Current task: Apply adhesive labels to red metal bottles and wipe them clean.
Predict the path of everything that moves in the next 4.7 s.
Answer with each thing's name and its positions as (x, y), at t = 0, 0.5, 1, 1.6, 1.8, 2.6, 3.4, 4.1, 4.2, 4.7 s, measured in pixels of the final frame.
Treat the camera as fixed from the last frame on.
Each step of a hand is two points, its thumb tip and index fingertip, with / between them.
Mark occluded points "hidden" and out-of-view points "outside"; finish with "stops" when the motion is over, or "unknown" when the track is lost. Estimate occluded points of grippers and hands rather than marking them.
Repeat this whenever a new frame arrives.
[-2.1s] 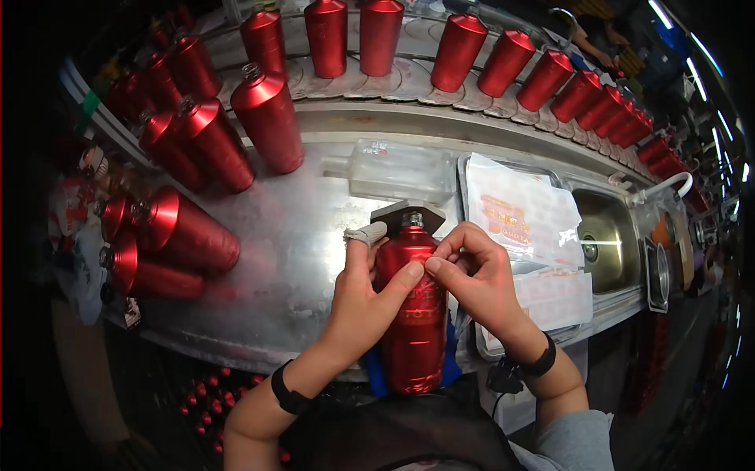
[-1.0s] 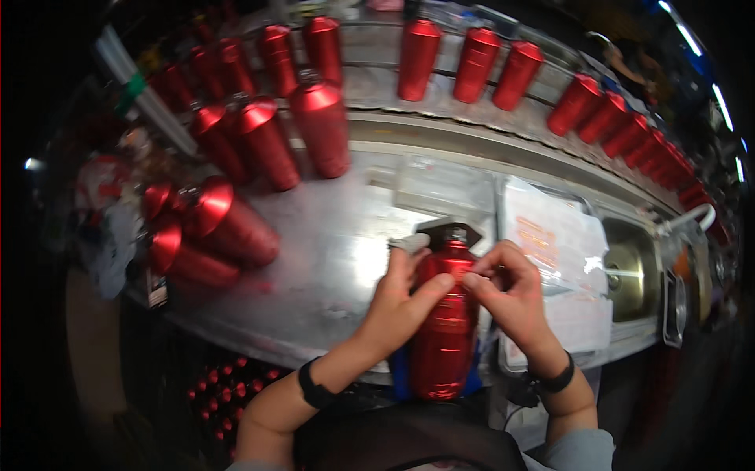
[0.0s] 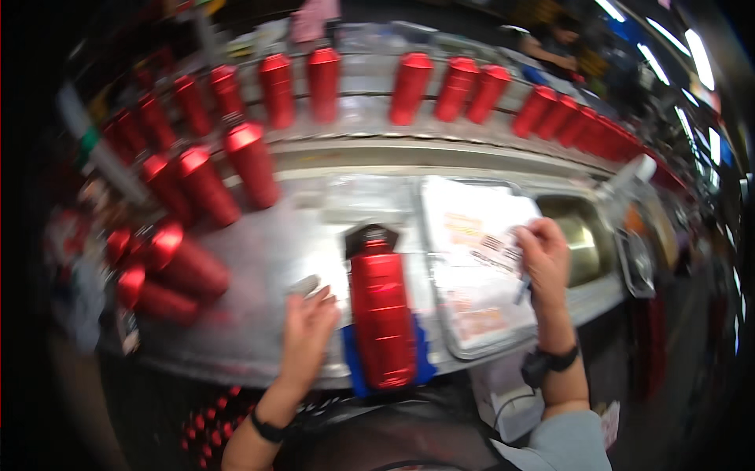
gold-lettered transparent label: (497, 252) (474, 229) (561, 237) (402, 278) (405, 281) stops
red metal bottle: (381, 314) (381, 314) (381, 314) (397, 292) (400, 294) (404, 294) (401, 301) stops
dark blue squeegee: (523, 288) (490, 243) hidden hidden hidden hidden hidden hidden hidden hidden
left hand: (336, 308)/(321, 283) (217, 344)/(210, 323) (309, 289)/(295, 257) (385, 284)/(360, 238) (397, 293)/(365, 241) (395, 291)/(365, 238) (394, 287)/(364, 241) (391, 282)/(363, 237) (392, 282)/(364, 239) (396, 266)/(367, 225)
right hand: (520, 231)/(524, 235) (481, 217)/(486, 220) (570, 213)/(574, 217) (411, 248)/(414, 247) (413, 246)/(419, 245) (412, 241)/(423, 241) (425, 245)/(424, 235) (411, 254)/(418, 252) (411, 254)/(419, 251) (418, 241)/(426, 235)

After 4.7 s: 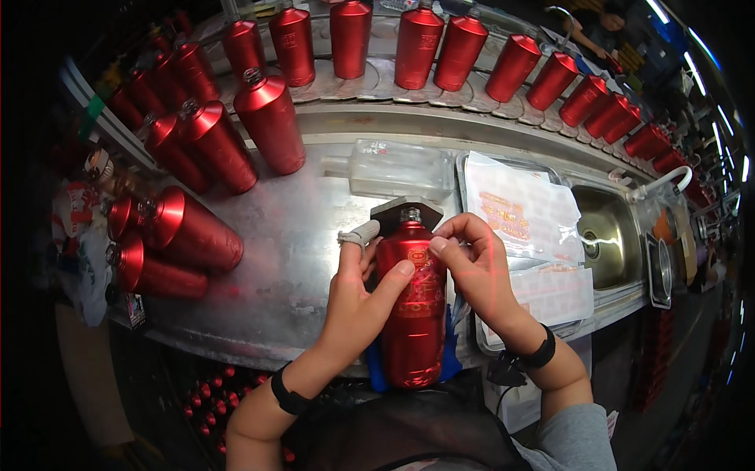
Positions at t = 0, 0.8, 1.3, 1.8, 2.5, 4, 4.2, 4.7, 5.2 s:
gold-lettered transparent label: (416, 284) (404, 291) (399, 294) (397, 294) (358, 281) (286, 268) (273, 264) (262, 261) (244, 256)
red metal bottle: (413, 304) (400, 310) (398, 310) (395, 313) (361, 304) (292, 288) (280, 284) (271, 280) (254, 278)
left hand: (406, 266)/(377, 225) (393, 260)/(374, 234) (386, 264)/(369, 236) (388, 260)/(371, 237) (345, 251)/(335, 231) (264, 265)/(264, 236) (256, 265)/(256, 233) (242, 255)/(245, 229) (226, 249)/(236, 227)
right hand: (428, 242)/(436, 237) (418, 259)/(422, 242) (406, 259)/(417, 247) (405, 256)/(412, 246) (364, 249)/(377, 242) (297, 261)/(315, 227) (284, 260)/(304, 224) (257, 262)/(295, 223) (236, 255)/(266, 213)

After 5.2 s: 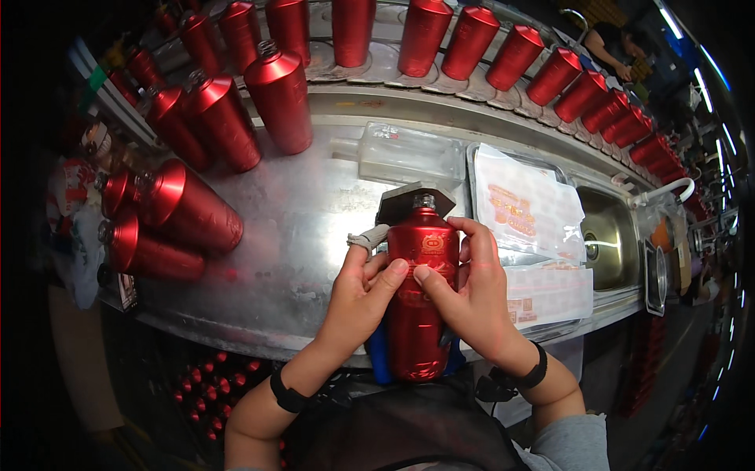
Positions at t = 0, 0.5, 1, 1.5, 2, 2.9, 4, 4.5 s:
gold-lettered transparent label: (423, 272) (400, 266) (385, 260) (379, 255) (380, 252) (389, 249) stops
red metal bottle: (420, 293) (396, 288) (383, 280) (378, 276) (380, 272) (388, 268) stops
left hand: (402, 262)/(390, 228) (380, 255)/(370, 224) (384, 254)/(355, 210) (383, 247)/(351, 203) (385, 246)/(352, 202) (393, 241)/(359, 201) (381, 245)/(353, 200) (361, 233)/(350, 199)
right hand: (421, 272)/(455, 222) (396, 260)/(431, 216) (414, 251)/(420, 221) (404, 244)/(414, 216) (398, 252)/(415, 215) (413, 245)/(422, 212) (396, 252)/(418, 209) (398, 240)/(422, 207)

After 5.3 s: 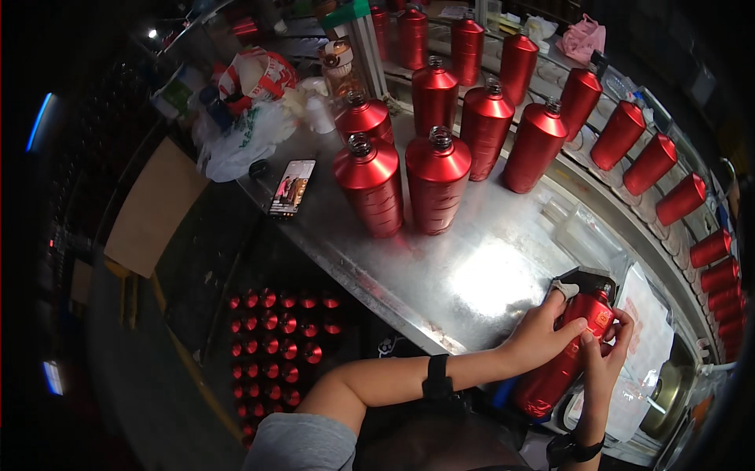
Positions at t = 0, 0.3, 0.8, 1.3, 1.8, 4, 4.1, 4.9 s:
gold-lettered transparent label: (585, 334) (582, 333) (579, 331) (580, 327) (575, 321) (565, 321) stops
red metal bottle: (565, 354) (561, 354) (559, 351) (559, 347) (554, 341) stops
left hand: (581, 322)/(575, 291) (576, 322)/(570, 289) (579, 319)/(567, 283) (579, 316)/(566, 279) (574, 309)/(559, 272) (566, 340)/(552, 288) (566, 341)/(552, 289) (571, 316)/(554, 273)
right hand: (587, 334)/(614, 308) (585, 332)/(611, 306) (585, 330)/(610, 303) (594, 323)/(611, 301) (591, 315)/(607, 294) (573, 346)/(586, 323) (574, 345)/(586, 322) (574, 328)/(589, 312)

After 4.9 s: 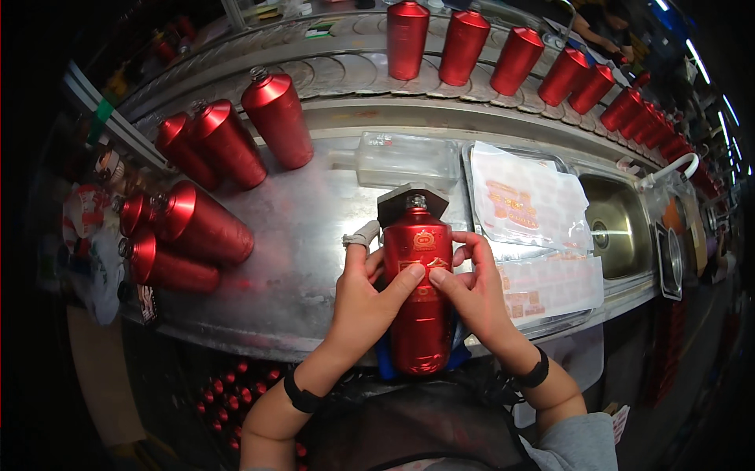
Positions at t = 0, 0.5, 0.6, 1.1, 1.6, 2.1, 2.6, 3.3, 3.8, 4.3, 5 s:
gold-lettered transparent label: (422, 268) (442, 262) (439, 263) (438, 260) (424, 262) (421, 266) (421, 265) (421, 264) (422, 263) (418, 266) (413, 270)
left hand: (417, 267)/(380, 227) (432, 257)/(390, 227) (428, 257)/(386, 228) (425, 253)/(383, 226) (415, 258)/(385, 232) (400, 284)/(380, 248) (396, 289)/(380, 247) (392, 282)/(377, 245) (401, 281)/(384, 242) (408, 284)/(383, 242) (412, 283)/(383, 241)
right hand: (434, 272)/(450, 237) (455, 254)/(462, 234) (452, 253)/(459, 234) (453, 247)/(458, 230) (444, 257)/(448, 235) (439, 279)/(450, 247) (431, 289)/(449, 247) (419, 289)/(448, 247) (424, 288)/(449, 246) (446, 282)/(451, 247) (443, 283)/(446, 252)

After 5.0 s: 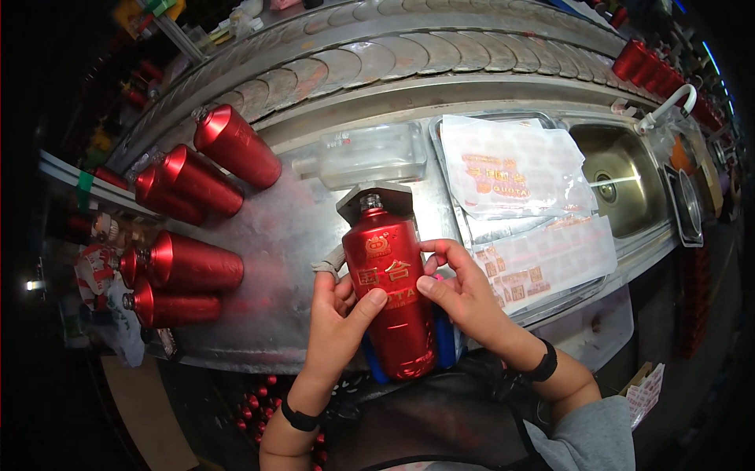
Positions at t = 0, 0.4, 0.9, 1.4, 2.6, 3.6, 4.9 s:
gold-lettered transparent label: (385, 272) (390, 269) (421, 261) (417, 253) (389, 270) stops
red metal bottle: (390, 292) (394, 290) (417, 288) (414, 282) (391, 295) stops
left hand: (381, 288)/(351, 247) (378, 270)/(349, 233) (399, 261)/(361, 230) (397, 253)/(361, 227) (398, 272)/(343, 229) (369, 261)/(346, 230) (389, 309)/(349, 258)
right hand: (417, 281)/(420, 246) (410, 266)/(420, 235) (440, 246)/(440, 230) (430, 249)/(434, 225) (413, 264)/(415, 237) (399, 256)/(418, 238) (405, 243)/(412, 217)

